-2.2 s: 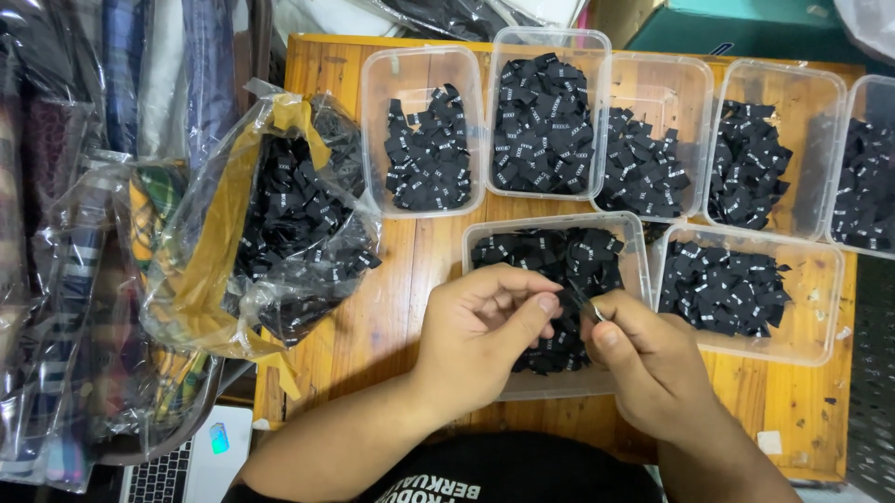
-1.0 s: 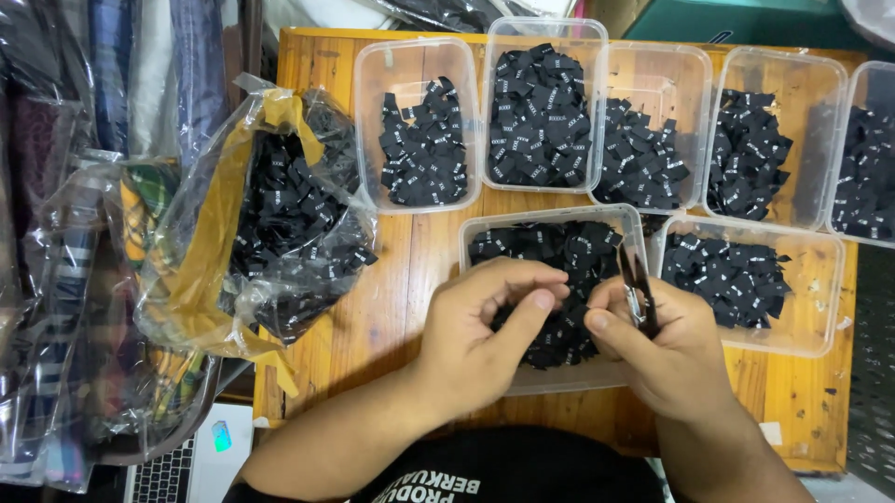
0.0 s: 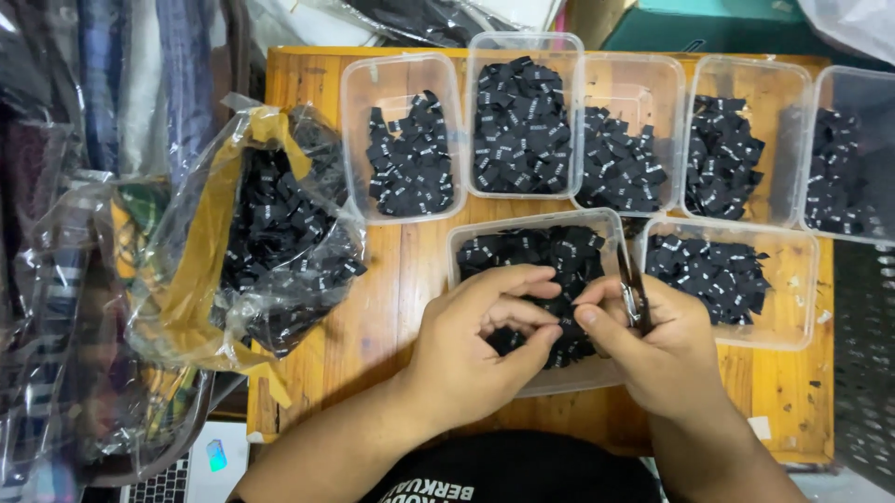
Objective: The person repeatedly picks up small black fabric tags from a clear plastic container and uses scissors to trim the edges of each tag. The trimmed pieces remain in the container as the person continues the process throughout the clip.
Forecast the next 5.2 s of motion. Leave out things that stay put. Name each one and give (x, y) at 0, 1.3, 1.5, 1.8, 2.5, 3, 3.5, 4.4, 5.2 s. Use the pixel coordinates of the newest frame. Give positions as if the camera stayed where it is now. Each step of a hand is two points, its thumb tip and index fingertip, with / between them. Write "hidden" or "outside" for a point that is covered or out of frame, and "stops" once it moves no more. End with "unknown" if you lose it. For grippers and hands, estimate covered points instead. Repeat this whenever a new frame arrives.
black thread snip scissors: (632, 292) outside (739, 268) (618, 308) (523, 342) (587, 295) (613, 283) (601, 282) (555, 293)
large clear plastic container of black tags: (543, 302) (561, 309) (550, 302) stops
left hand: (554, 334)/(549, 271) (518, 268)/(535, 263) (508, 295)/(532, 298) (513, 315)/(525, 338) (490, 249)/(509, 256) (513, 272)/(531, 260) (518, 284)/(519, 255) (524, 286)/(527, 276) (517, 285)/(526, 278)
right hand: (583, 308)/(581, 308) (869, 234)/(844, 218) (703, 260)/(679, 260) (611, 292)/(592, 270) (538, 360)/(546, 341) (533, 294)/(532, 288) (573, 279)/(557, 265) (569, 290)/(562, 267) (551, 315)/(548, 301)

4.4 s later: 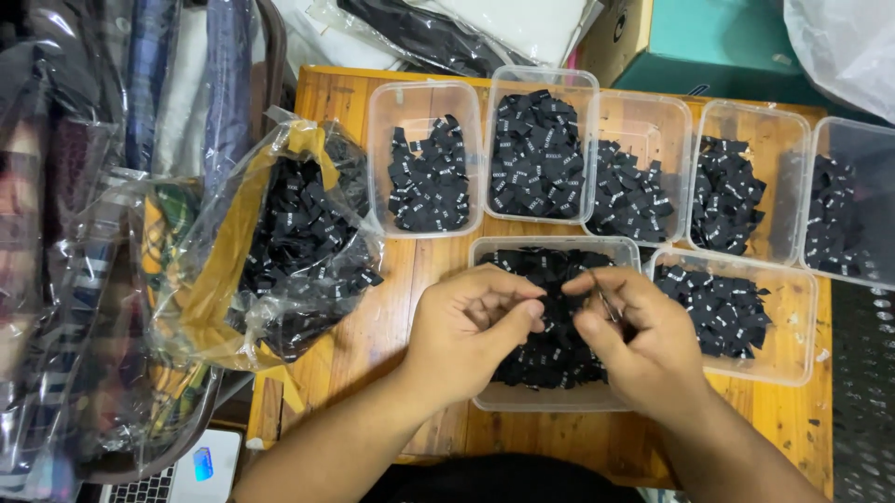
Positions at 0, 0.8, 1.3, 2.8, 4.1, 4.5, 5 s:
black thread snip scissors: (611, 307) (565, 315) (568, 318) (568, 319) (617, 281) (605, 301) (610, 312)
left hand: (539, 306)/(542, 297) (532, 305)/(541, 299) (537, 310)/(544, 306) (534, 310)/(539, 312) (552, 328)/(554, 290) (541, 321)/(531, 313) (543, 316)/(553, 300)
right hand: (581, 313)/(573, 290) (561, 336)/(558, 323) (561, 333)/(555, 330) (558, 332)/(559, 336) (586, 306)/(589, 321) (573, 318)/(557, 303) (569, 322)/(564, 313)

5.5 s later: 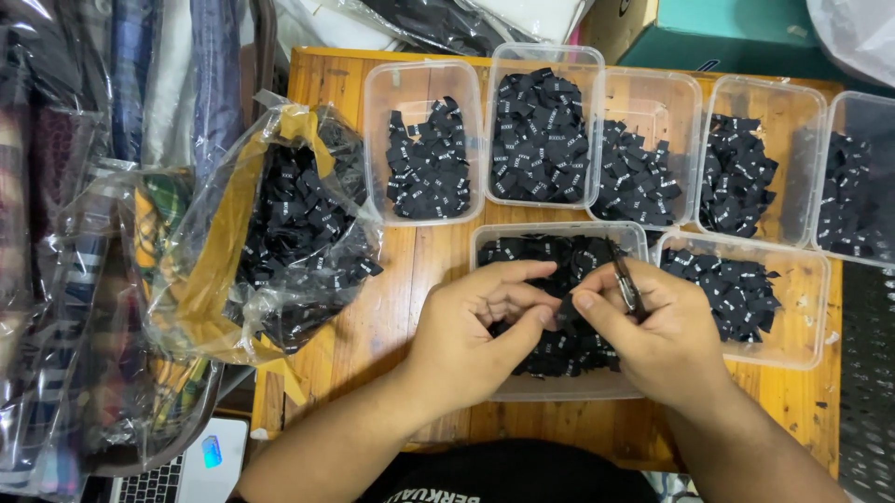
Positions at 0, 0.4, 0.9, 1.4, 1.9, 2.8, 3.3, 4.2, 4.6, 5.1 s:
black thread snip scissors: (626, 284) (632, 281) (630, 187) (671, 268) (589, 317) (638, 277) (644, 270) (655, 299) (619, 316) (649, 293)
small black fabric tag: hidden hidden hidden hidden hidden (557, 315) (551, 301) (550, 293) (540, 302) (546, 322)
left hand: (549, 312)/(554, 268) (552, 313)/(551, 263) (519, 271)/(532, 263) (504, 254)/(510, 247) (489, 248)/(496, 244) (539, 296)/(545, 267) (543, 306)/(546, 285) (545, 304)/(544, 295) (534, 304)/(539, 276) (546, 306)/(553, 318)
right hand: (579, 294)/(584, 311) (585, 289)/(585, 297) (613, 199)/(613, 200) (643, 248)/(625, 240) (564, 339)/(589, 330) (563, 328)/(627, 300) (570, 314)/(630, 294) (569, 296)/(625, 308) (555, 301)/(603, 329) (577, 301)/(613, 310)

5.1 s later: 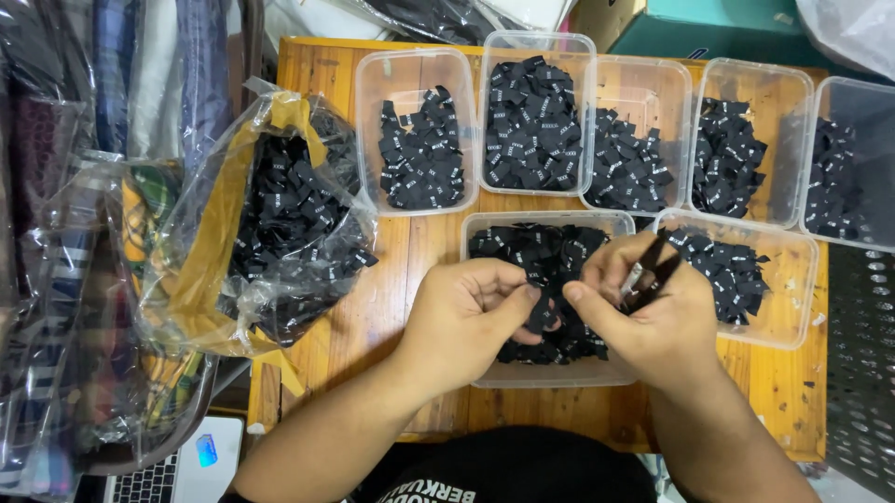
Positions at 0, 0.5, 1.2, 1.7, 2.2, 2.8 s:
black thread snip scissors: (643, 275) (616, 261) (629, 259) (605, 277) (584, 291) (578, 288)
small black fabric tag: (543, 307) (540, 310) (503, 309) (534, 279) (546, 284) (542, 276)
left hand: (542, 292)/(549, 303) (538, 298)/(551, 297) (507, 252)/(527, 279) (537, 282)/(539, 281) (536, 287)/(551, 272) (532, 287)/(540, 280)
right hand: (572, 286)/(608, 293) (560, 287)/(557, 296) (573, 286)/(569, 289) (554, 291)/(553, 265) (583, 314)/(563, 271) (589, 303)/(553, 283)

